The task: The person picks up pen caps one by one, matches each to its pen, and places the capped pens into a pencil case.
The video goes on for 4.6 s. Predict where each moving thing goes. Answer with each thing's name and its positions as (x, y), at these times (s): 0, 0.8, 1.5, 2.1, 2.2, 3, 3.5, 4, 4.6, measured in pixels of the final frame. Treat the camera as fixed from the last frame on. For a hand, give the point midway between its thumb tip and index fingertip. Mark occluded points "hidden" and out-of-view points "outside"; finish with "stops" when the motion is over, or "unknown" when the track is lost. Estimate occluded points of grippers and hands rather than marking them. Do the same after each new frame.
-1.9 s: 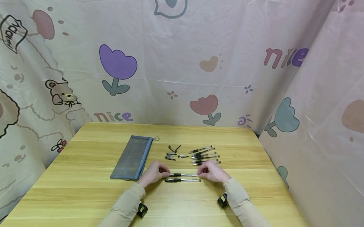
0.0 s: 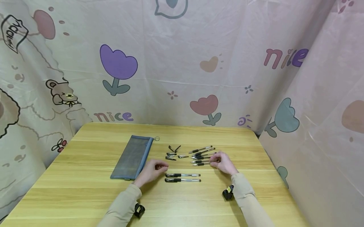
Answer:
left hand: (164, 169) (164, 170) (164, 170) (164, 170) (163, 170) (164, 166) (167, 164) (167, 160) (166, 160)

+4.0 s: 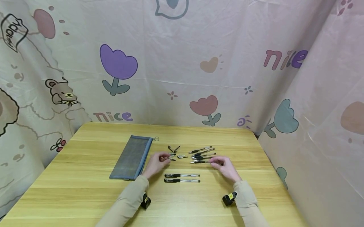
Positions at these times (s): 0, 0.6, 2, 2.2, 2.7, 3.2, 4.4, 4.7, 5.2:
clear gel pen with black grip: (205, 162) (205, 162) (205, 162) (205, 162) (205, 162) (205, 162) (200, 163) (198, 162) (195, 162)
right hand: (207, 165) (206, 165) (206, 166) (206, 165) (206, 165) (205, 165) (198, 165) (196, 165) (193, 164)

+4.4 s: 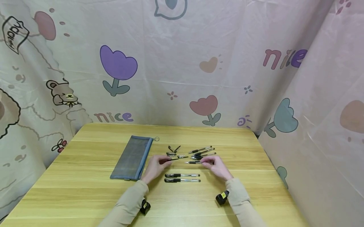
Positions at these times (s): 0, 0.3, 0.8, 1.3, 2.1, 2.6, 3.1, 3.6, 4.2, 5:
clear gel pen with black grip: (200, 163) (198, 162) (195, 162) (193, 162) (189, 163) (188, 163) (188, 164) (187, 164) (184, 163) (183, 168)
clear pen cap with black clip: (173, 160) (174, 160) (175, 160) (176, 161) (175, 162) (175, 162) (174, 164) (174, 164) (172, 163) (171, 167)
left hand: (168, 162) (168, 162) (169, 162) (169, 163) (171, 164) (170, 164) (171, 165) (171, 165) (167, 165) (167, 170)
right hand: (198, 165) (196, 164) (193, 164) (192, 164) (188, 164) (187, 165) (187, 165) (186, 165) (191, 166) (195, 171)

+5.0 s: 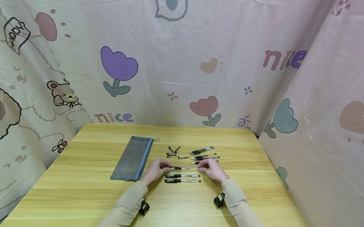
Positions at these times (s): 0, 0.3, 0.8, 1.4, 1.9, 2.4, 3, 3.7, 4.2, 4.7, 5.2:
right hand: (195, 171) (195, 172) (195, 174) (194, 174) (194, 173) (202, 158) (205, 161) (204, 163) stops

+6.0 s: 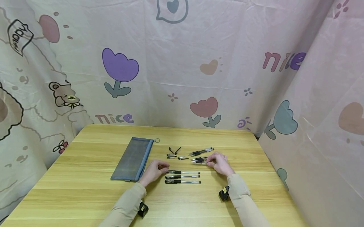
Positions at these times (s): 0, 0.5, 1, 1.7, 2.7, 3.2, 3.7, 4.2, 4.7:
left hand: (164, 170) (165, 169) (168, 165) (175, 159) (178, 158) (178, 159) (178, 160) (178, 160) (175, 159)

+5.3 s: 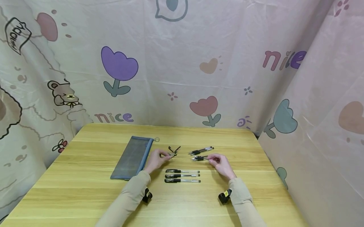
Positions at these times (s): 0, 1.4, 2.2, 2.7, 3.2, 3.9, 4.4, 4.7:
clear gel pen with black grip: (207, 160) (196, 160) (194, 160) (193, 161) (191, 161) stops
right hand: (205, 161) (193, 163) (191, 163) (191, 163) stops

